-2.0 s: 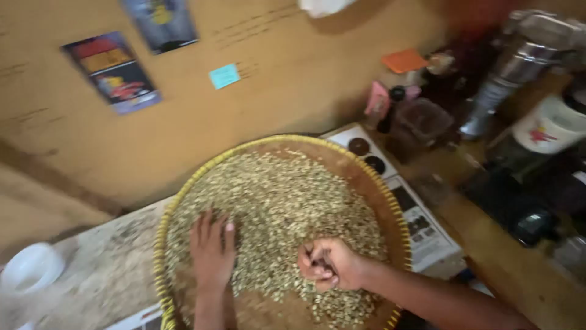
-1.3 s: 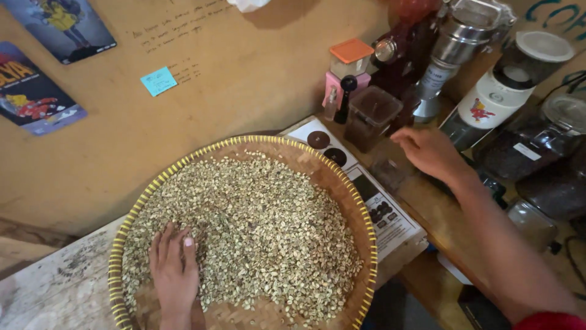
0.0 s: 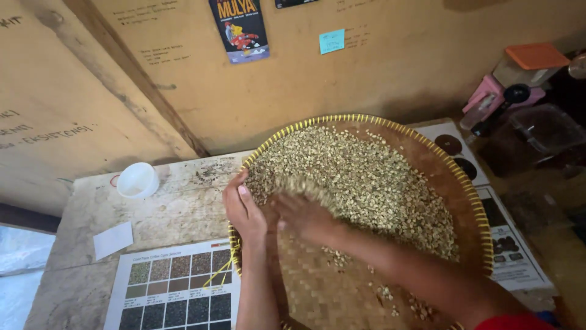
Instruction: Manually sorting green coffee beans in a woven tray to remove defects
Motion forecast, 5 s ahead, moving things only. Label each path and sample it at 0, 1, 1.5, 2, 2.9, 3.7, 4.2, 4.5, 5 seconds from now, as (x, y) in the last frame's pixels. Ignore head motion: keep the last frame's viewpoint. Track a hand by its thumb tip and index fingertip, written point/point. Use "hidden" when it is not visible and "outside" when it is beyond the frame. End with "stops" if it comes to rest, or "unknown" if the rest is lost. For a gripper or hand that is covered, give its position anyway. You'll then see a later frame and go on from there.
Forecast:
pile of green coffee beans: (348, 188) (352, 192) (354, 190) (348, 195) (346, 193) (341, 199) stops
left hand: (241, 187)/(246, 175) (226, 192)/(233, 180) (244, 192)/(257, 185) (276, 183)/(280, 178) (327, 213)/(333, 199) (308, 191)/(307, 183) stops
right hand: (276, 225)/(274, 204) (277, 278)/(267, 255) (258, 188)/(252, 171) (332, 194)/(332, 185) (382, 207)/(376, 193) (365, 180)/(354, 173) (353, 178)/(353, 177) (353, 174)/(353, 178) (369, 180)/(364, 176)

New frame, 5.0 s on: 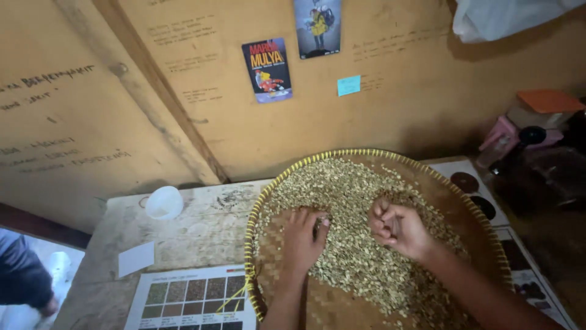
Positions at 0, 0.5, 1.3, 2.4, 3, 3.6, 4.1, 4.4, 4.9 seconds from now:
pile of green coffee beans: (355, 227) (355, 227) (355, 227) (355, 227) (355, 227) (360, 226) (370, 222) stops
left hand: (327, 221)/(326, 215) (327, 220)/(325, 216) (326, 220)/(325, 215) (322, 220)/(321, 213) (319, 219)/(319, 212) (302, 210)/(305, 204) (260, 217)/(269, 206) (255, 217)/(267, 206) (248, 222)/(258, 209)
right hand: (384, 215)/(380, 211) (370, 211)/(366, 211) (360, 215)/(355, 213) (425, 245)/(426, 247) (560, 213)/(553, 212) (350, 263)/(352, 255) (297, 235)/(302, 220) (303, 260)/(304, 232) (280, 212)/(282, 193)

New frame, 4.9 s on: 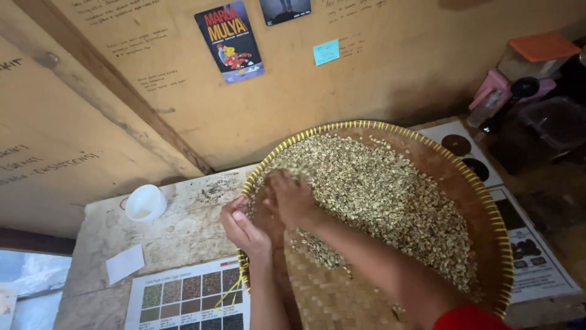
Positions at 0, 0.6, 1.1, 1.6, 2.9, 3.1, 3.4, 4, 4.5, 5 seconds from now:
pile of green coffee beans: (366, 197) (367, 193) (356, 208) (353, 207) (354, 221) (354, 221) (354, 221) (354, 221) (356, 221) (351, 212)
left hand: (232, 213)/(243, 199) (250, 209)/(259, 193) (269, 205)/(278, 191) (306, 204)/(310, 193) (323, 206)/(319, 197) (323, 205)/(319, 196) (322, 205)/(319, 195) (321, 208)/(316, 197) (299, 201)/(300, 194) (282, 196)/(282, 189)
right hand: (269, 197)/(269, 177) (296, 263)/(293, 242) (368, 194)/(373, 170) (341, 247)/(332, 233) (361, 265)/(357, 262) (361, 264)/(357, 262) (357, 261)/(359, 262) (585, 196)/(585, 188) outside/(360, 312) (331, 270)/(331, 247)

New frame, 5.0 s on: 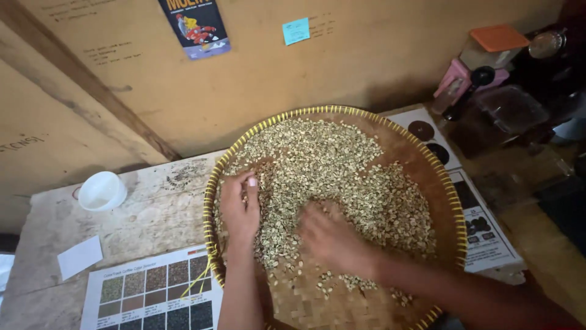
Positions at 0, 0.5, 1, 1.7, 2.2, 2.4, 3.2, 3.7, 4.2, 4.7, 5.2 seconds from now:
pile of green coffee beans: (322, 194) (334, 187) (336, 186) (332, 199) (331, 193) (331, 193) (331, 204) (331, 208) (327, 207) (323, 203) (323, 203)
left hand: (253, 180)/(253, 172) (228, 181)/(231, 174) (218, 184)/(222, 176) (247, 181)/(251, 172) (340, 217)/(347, 192) (367, 235)/(365, 199) (284, 191)/(284, 180) (314, 195)/(314, 180) (294, 205)/(298, 192) (292, 193)/(292, 180) (293, 191)/(294, 180)
right hand: (302, 251)/(303, 230) (256, 241)/(257, 223) (257, 269)/(246, 245) (307, 186)/(308, 172) (339, 224)/(332, 210) (368, 196)/(361, 185) (340, 177)/(340, 158) (346, 171)/(339, 157) (320, 208)/(310, 200) (356, 249)/(350, 246) (350, 244)/(345, 244)

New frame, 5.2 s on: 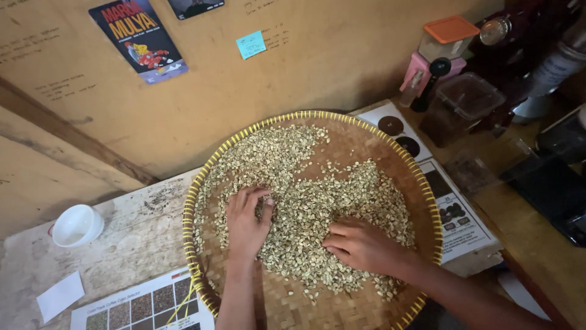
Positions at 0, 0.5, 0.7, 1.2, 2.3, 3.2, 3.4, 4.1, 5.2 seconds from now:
right hand: (331, 247)/(326, 248) (342, 251)/(342, 252) (320, 250)/(317, 256) (321, 233)/(314, 230) (286, 261)/(283, 259) (290, 264)/(289, 265) (288, 264)/(288, 264) (280, 254)/(279, 257) (493, 135)/(480, 153)

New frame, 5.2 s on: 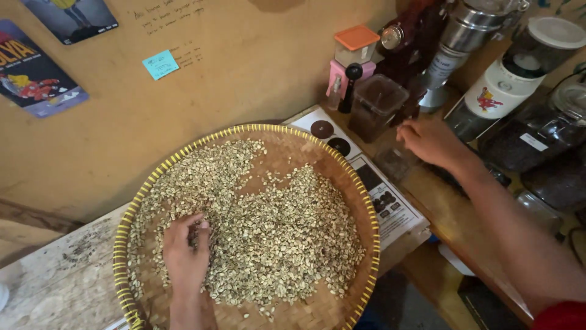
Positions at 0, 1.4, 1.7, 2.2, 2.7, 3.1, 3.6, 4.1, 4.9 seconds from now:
pile of green coffee beans: (255, 229) (252, 213) (246, 218) (252, 222) (251, 227) (249, 232) (249, 228) stops
left hand: (204, 223)/(200, 214) (164, 225)/(160, 216) (211, 222)/(191, 210) (195, 222)/(198, 214) (156, 229)/(161, 221) (212, 219)/(208, 215) (235, 228)/(238, 211) (246, 241)/(250, 225) (223, 229)/(217, 216)
right hand: (403, 127)/(398, 143) (215, 269)/(209, 252) (259, 234)/(254, 226) (242, 185)/(238, 176) (197, 221)/(190, 217) (266, 208)/(254, 204) (291, 238)/(283, 211) (320, 253)/(314, 247) (307, 284)/(302, 286)

